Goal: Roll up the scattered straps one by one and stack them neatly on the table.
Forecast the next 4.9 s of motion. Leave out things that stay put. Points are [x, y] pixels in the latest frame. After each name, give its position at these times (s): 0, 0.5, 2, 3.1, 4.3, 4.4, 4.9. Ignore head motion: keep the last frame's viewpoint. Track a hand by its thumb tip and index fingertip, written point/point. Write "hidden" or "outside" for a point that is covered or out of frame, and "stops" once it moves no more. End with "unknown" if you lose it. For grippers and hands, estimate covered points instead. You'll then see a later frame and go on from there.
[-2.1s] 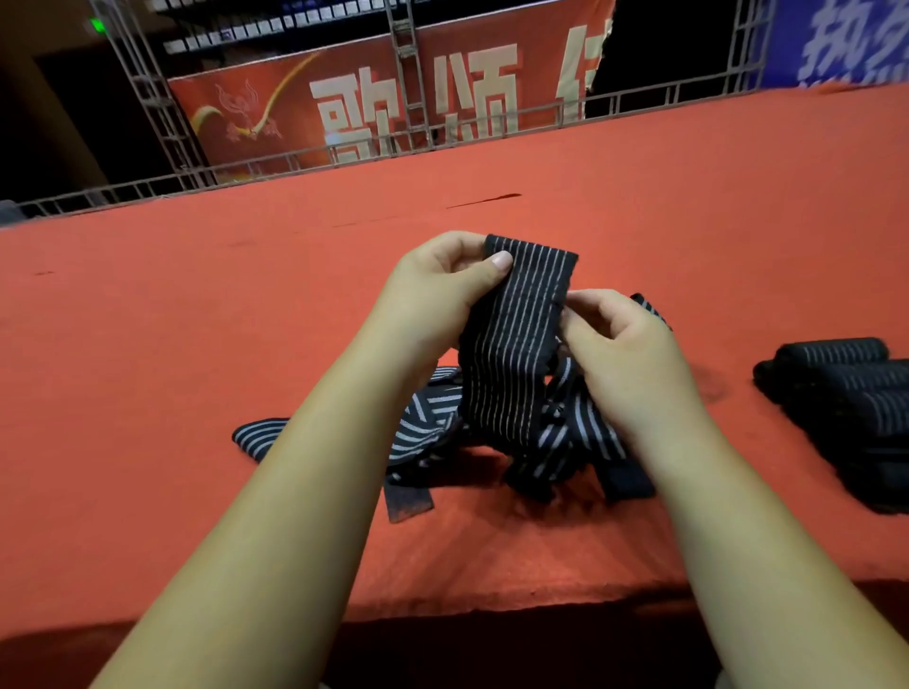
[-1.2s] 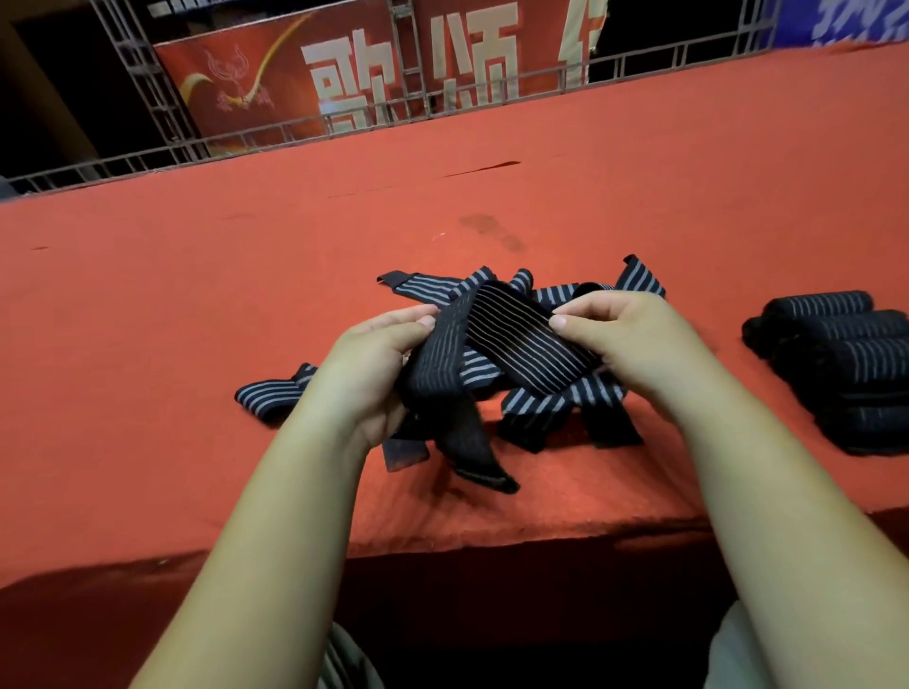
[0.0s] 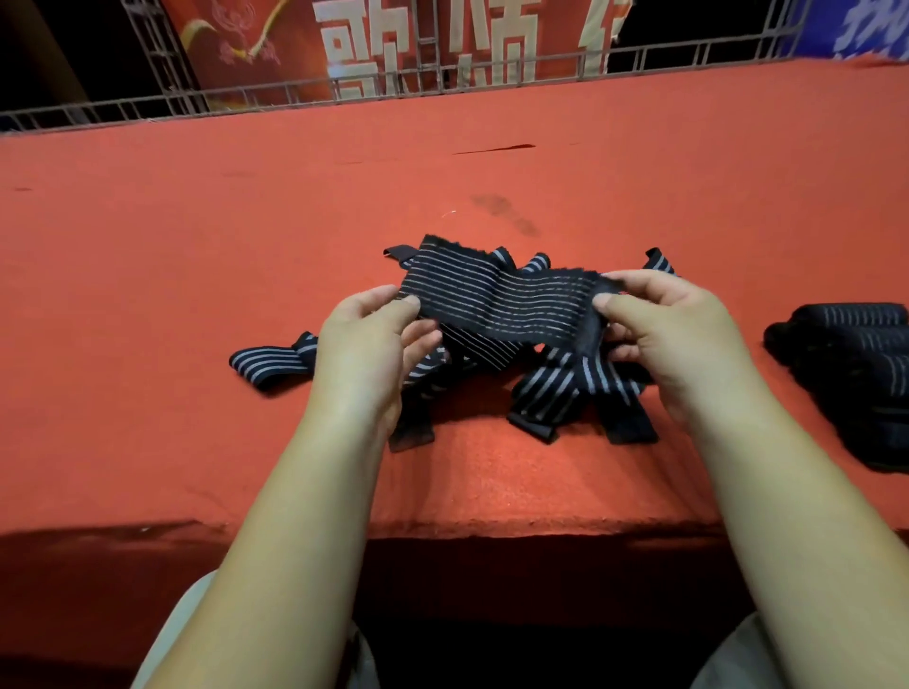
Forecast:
black strap with thin white stripes: [504, 301] [525, 330] [677, 406] [601, 460] [614, 434] stops
second black strap with thin white stripes: hidden hidden hidden [427, 337] [510, 341] [493, 335] [510, 339]
left hand: [410, 303]/[398, 292] [489, 346]/[495, 270] [637, 406]/[629, 428] [417, 367]/[416, 360] [515, 371]/[496, 335] [490, 348]/[471, 319] [510, 365]/[494, 339]
right hand: [598, 303]/[591, 286] [559, 296]/[555, 281] [703, 283]/[692, 284] [586, 335]/[579, 339] [649, 311]/[634, 312] stops

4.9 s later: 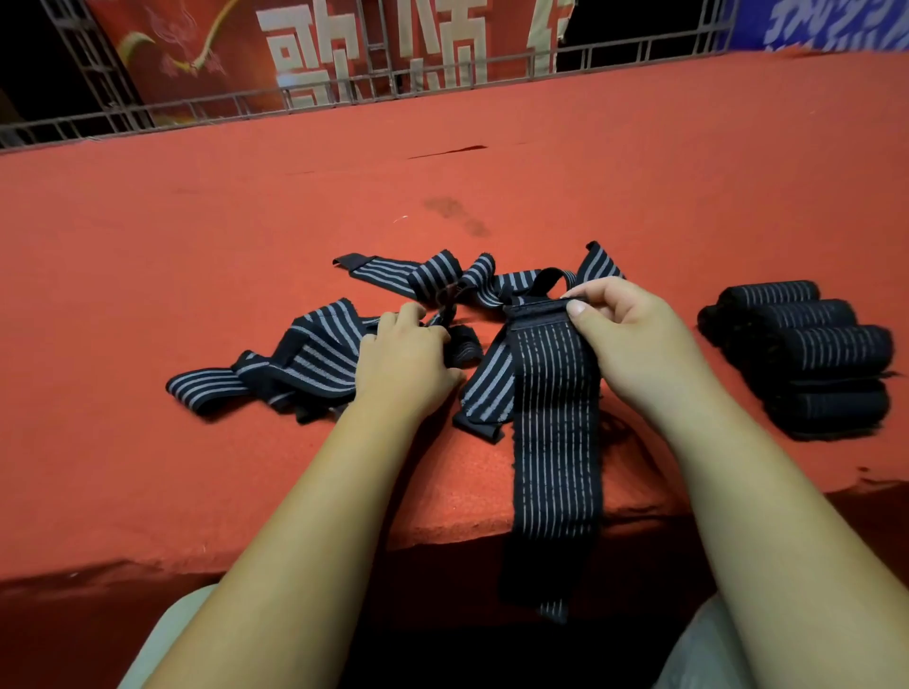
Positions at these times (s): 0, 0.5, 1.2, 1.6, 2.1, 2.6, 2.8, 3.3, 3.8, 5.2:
black strap with thin white stripes: [555, 433] [555, 428] [539, 424] [556, 390] [604, 341] [598, 479] [546, 531] [478, 479] [473, 486] [471, 491]
second black strap with thin white stripes: [457, 341] [434, 300] [499, 210] [479, 315] [502, 372] [513, 214] [489, 287] [430, 501] [430, 504] hidden
left hand: [459, 368]/[443, 342] [431, 270]/[436, 292] [466, 180]/[473, 196] [494, 204]/[511, 228] [508, 268]/[532, 269] [428, 155]/[474, 193] [427, 259]/[420, 251] [432, 346]/[438, 345] [415, 360]/[432, 343] [422, 367]/[428, 346]
right hand: [578, 302]/[564, 305] [575, 294]/[559, 297] [545, 268]/[532, 264] [593, 221]/[575, 220] [677, 101]/[663, 84] [617, 255]/[580, 250] [572, 338]/[537, 335] [528, 345]/[509, 336] [515, 362]/[495, 370] [508, 378]/[500, 404]

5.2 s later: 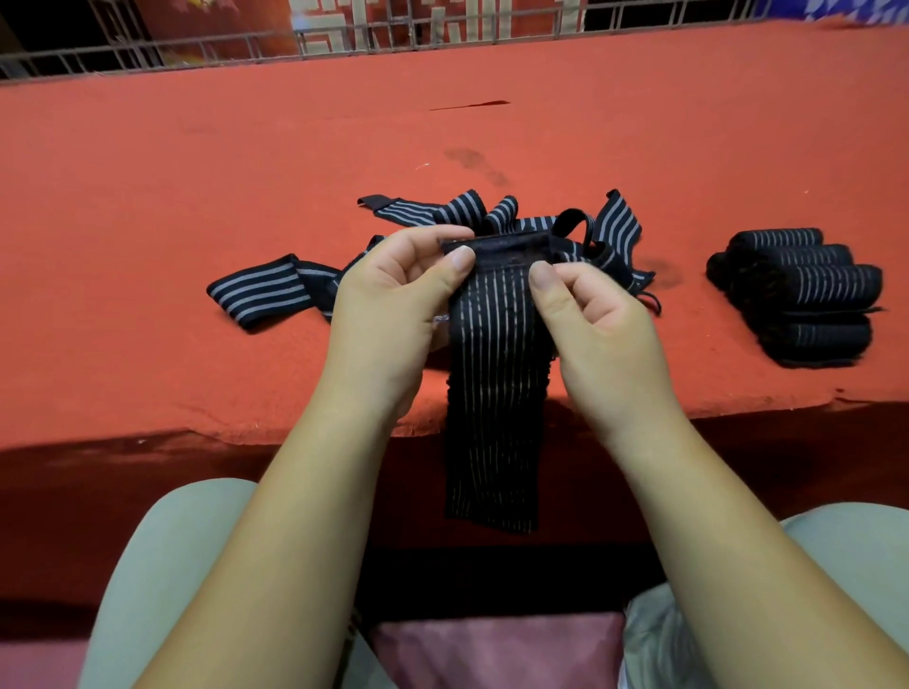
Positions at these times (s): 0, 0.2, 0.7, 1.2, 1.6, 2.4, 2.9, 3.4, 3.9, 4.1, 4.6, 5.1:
black strap with thin white stripes: [497, 372] [487, 365] [475, 359] [487, 362] [492, 385] [525, 366] [528, 364] [521, 361] [515, 362] [522, 354] [527, 382] [526, 378]
left hand: [461, 263]/[467, 245] [448, 240]/[453, 227] [424, 249]/[428, 237] [435, 262]/[437, 249] [448, 266]/[453, 255] [497, 380]/[488, 359] [500, 415]/[470, 407] [473, 404]/[457, 412] [483, 406]/[473, 381] [489, 401]/[493, 392] [494, 387]/[493, 395] [480, 288]/[484, 276]
right hand: [537, 273]/[527, 300] [507, 307]/[530, 357] [484, 369]/[480, 387] [495, 381]/[501, 393] [491, 373]/[513, 398] [579, 271]/[568, 280] [586, 268]/[572, 275] [585, 262]/[570, 264] [577, 256]/[561, 257] [582, 255]/[565, 252] [559, 280]/[545, 303] [553, 287]/[537, 294]

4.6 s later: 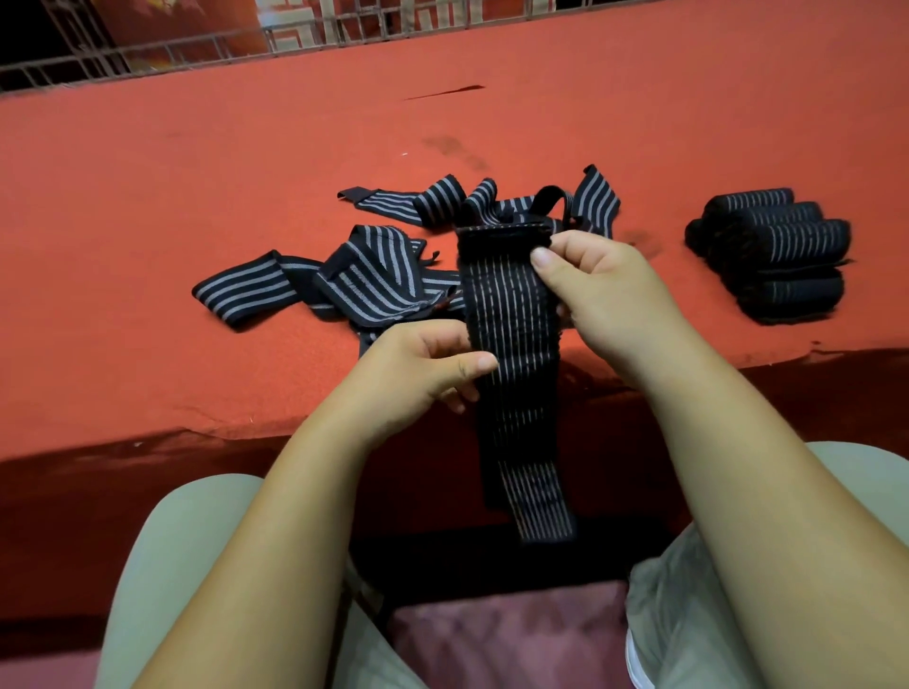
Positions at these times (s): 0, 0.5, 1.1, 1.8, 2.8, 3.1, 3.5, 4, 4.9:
black strap with thin white stripes: [514, 355] [512, 351] [512, 349] [513, 354] [512, 351] [512, 353] [515, 346] [517, 343] [524, 339]
left hand: [483, 362]/[483, 371] [462, 266]/[465, 254] [473, 271]/[487, 259] [480, 278]/[486, 263] [485, 281]/[481, 269] [482, 284]/[483, 266] [482, 274]/[482, 264] [487, 279]/[485, 255] [489, 273]/[484, 251]
right hand: [538, 253]/[527, 276] [533, 260]/[518, 269] [533, 266]/[514, 256] [530, 269]/[524, 262] [534, 268]/[523, 258] [538, 261]/[527, 256] [536, 265]/[526, 247] [541, 266]/[532, 248] [547, 260]/[535, 241]

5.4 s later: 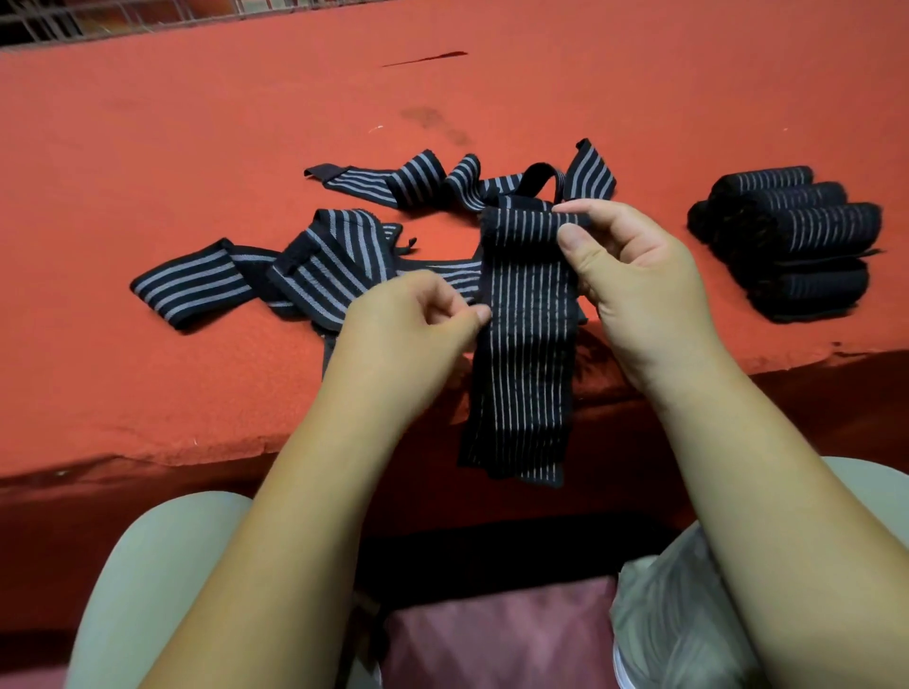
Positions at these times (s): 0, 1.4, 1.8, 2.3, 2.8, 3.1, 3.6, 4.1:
black strap with thin white stripes: [525, 334] [544, 333] [543, 343] [541, 346] [535, 349] [535, 342] [536, 346] [540, 336]
left hand: [480, 307]/[460, 328] [499, 405]/[487, 388] [513, 319]/[498, 336] [505, 313]/[513, 330] [505, 257]/[516, 262] [503, 266]/[505, 254] [512, 279]/[504, 255] [520, 289]/[499, 271]
right hand: [564, 235]/[556, 218] [577, 244]/[575, 212] [568, 258]/[566, 226] [571, 270]/[567, 234] [566, 287]/[557, 253] [566, 276]/[559, 230] [561, 291]/[552, 236] [570, 267]/[569, 237]

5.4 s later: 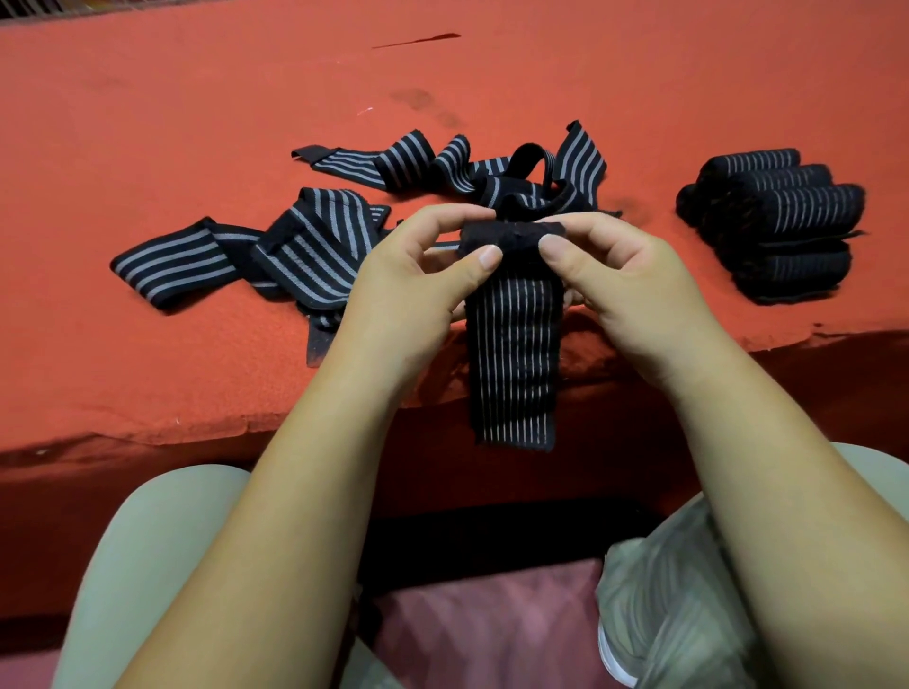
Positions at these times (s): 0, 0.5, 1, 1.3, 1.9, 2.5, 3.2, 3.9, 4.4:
black strap with thin white stripes: [513, 324] [515, 321] [517, 319] [517, 312] [519, 310] [518, 304] [519, 293] [532, 279] [531, 272]
left hand: [491, 261]/[493, 226] [482, 258]/[483, 234] [490, 254]/[486, 220] [484, 273]/[486, 230] [489, 268]/[485, 243] [487, 267]/[482, 237] [486, 267]/[485, 240] [496, 264]/[486, 235] [492, 247]/[499, 237]
right hand: [548, 247]/[537, 236] [548, 261]/[538, 220] [551, 258]/[544, 220] [546, 263]/[543, 214] [553, 248]/[544, 225] [552, 259]/[539, 244] [547, 273]/[542, 231] [563, 244]/[537, 238] [565, 250]/[535, 243]

